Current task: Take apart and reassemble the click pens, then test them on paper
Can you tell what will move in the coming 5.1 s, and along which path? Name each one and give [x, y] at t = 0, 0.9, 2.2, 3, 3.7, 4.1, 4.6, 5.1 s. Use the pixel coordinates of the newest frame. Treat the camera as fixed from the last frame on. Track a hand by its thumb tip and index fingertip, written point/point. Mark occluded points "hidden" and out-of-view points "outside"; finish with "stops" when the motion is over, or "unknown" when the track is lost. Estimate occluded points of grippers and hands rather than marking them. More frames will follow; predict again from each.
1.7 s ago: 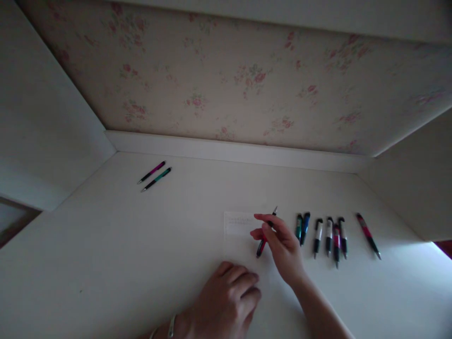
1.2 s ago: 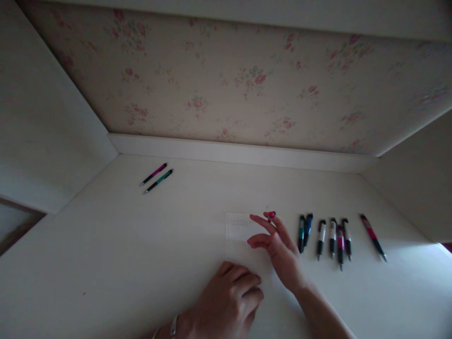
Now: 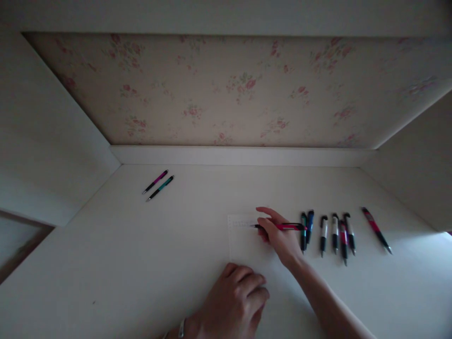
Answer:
pink click pen with black grip: [280, 226] [272, 205] [278, 204] [278, 208] [308, 223] [300, 224] [329, 233] [329, 233]
left hand: [267, 304]/[269, 298] [265, 299]/[264, 297] [266, 299]/[265, 297] [266, 300]/[268, 296] [267, 302]/[269, 298] [269, 297]/[268, 298] [258, 284]/[260, 284] [152, 196]/[147, 197]
right hand: [261, 216]/[255, 212] [262, 216]/[261, 223] [266, 215]/[265, 222] [276, 225]/[274, 205] [297, 236]/[306, 218] [304, 248]/[283, 233] [303, 242]/[290, 236] [285, 250]/[272, 251]

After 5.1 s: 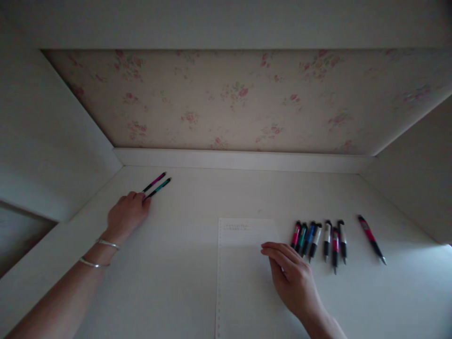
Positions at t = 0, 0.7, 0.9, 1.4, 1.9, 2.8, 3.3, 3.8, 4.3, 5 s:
teal click pen with black grip: [158, 188] [235, 247] [255, 275] [251, 275] [250, 276] [248, 289] [239, 266] [227, 270] [225, 270] [219, 284]
silver pen tip cone: hidden hidden hidden hidden hidden hidden [239, 227] [249, 254] [251, 274] hidden
left hand: [149, 197]/[144, 198] [205, 257]/[211, 252] [225, 289]/[234, 284] [220, 272]/[225, 282] [218, 285]/[228, 290] [221, 281]/[227, 281] [213, 270]/[221, 255] [218, 281]/[225, 269] [217, 275]/[229, 267] [225, 290]/[230, 281]
right hand: [272, 256]/[259, 256] [256, 257]/[247, 243] [248, 265]/[242, 277] [242, 270]/[238, 275] [243, 268]/[235, 280] [238, 291]/[222, 284] [239, 281]/[233, 251] [254, 263]/[248, 251] [247, 261]/[254, 295] [236, 278]/[236, 294]

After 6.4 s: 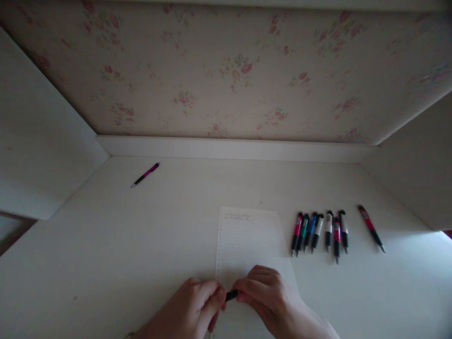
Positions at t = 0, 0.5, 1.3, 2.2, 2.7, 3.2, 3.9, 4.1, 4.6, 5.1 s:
teal click pen with black grip: [227, 297] [228, 292] [227, 294] [227, 297] [221, 299] [230, 295] [222, 299] [222, 298] [233, 304] [232, 316]
left hand: [224, 291]/[216, 323] [230, 285]/[218, 317] [227, 282]/[220, 318] [226, 286]/[217, 321] [227, 303]/[228, 305] [224, 296]/[224, 309] [229, 309]/[233, 302] [225, 305]/[231, 304] [234, 301]/[225, 327] [238, 306]/[220, 332]
right hand: [240, 294]/[230, 295] [241, 292]/[242, 296] [241, 290]/[233, 291] [240, 290]/[239, 306] [239, 278]/[255, 307] [241, 286]/[245, 309] [237, 283]/[252, 309] [238, 285]/[251, 311] [242, 290]/[250, 322] [239, 310]/[239, 320]

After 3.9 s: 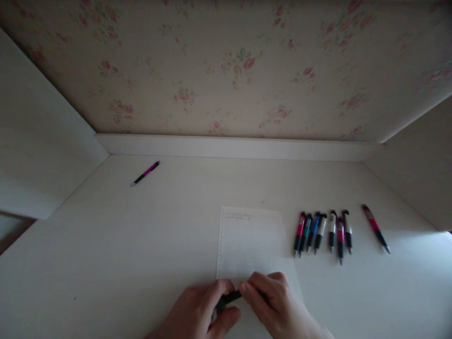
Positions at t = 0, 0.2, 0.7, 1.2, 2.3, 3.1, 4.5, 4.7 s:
teal click pen with black grip: [223, 300] [224, 299] [235, 306] [234, 318] [230, 301] stops
left hand: [231, 310]/[234, 303] [227, 306]/[233, 305] [236, 303]/[227, 329] [240, 309]/[222, 334] [232, 287]/[233, 308] [235, 287]/[228, 313] [235, 284]/[227, 316] [234, 286]/[231, 316]
right hand: [239, 285]/[254, 311] [240, 287]/[253, 313] [245, 292]/[252, 324] [241, 312]/[241, 322] [242, 296]/[233, 284] [240, 286]/[242, 299] [245, 297]/[240, 302] [244, 296]/[236, 292]

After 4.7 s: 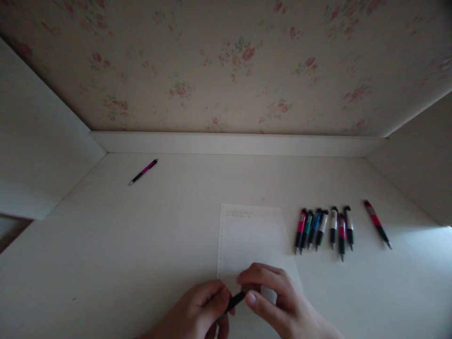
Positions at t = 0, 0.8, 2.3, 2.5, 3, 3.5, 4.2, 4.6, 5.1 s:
teal click pen with black grip: [232, 302] [210, 288] [226, 278] [218, 288] [224, 275] [237, 286] [233, 299] [230, 297] [234, 291]
silver pen tip cone: [246, 291] [257, 260] [243, 257] hidden hidden hidden hidden hidden hidden
left hand: [235, 285]/[232, 314] [219, 264]/[228, 276] [229, 276]/[234, 283] [223, 272]/[229, 282] [221, 273]/[227, 292] [233, 285]/[228, 322] [240, 301]/[231, 331] [244, 297]/[239, 321] [233, 282]/[239, 299]
right hand: [245, 296]/[237, 291] [259, 267]/[253, 259] [254, 275]/[241, 258] [259, 264]/[250, 266] [250, 276]/[246, 291] [231, 293]/[230, 301] [238, 300]/[236, 303] [233, 292]/[240, 296] [237, 275]/[243, 301]

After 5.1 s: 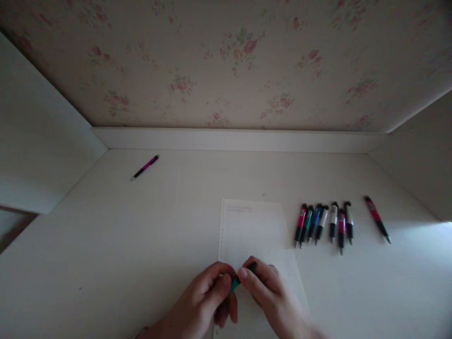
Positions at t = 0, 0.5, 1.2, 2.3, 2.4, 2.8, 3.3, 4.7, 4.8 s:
teal click pen with black grip: [235, 282] [233, 282] [233, 283] [235, 257] [235, 255] [236, 254] [236, 255] [236, 256] [237, 253]
left hand: [234, 273]/[239, 289] [234, 270]/[237, 288] [231, 271]/[237, 288] [239, 239]/[242, 259] stops

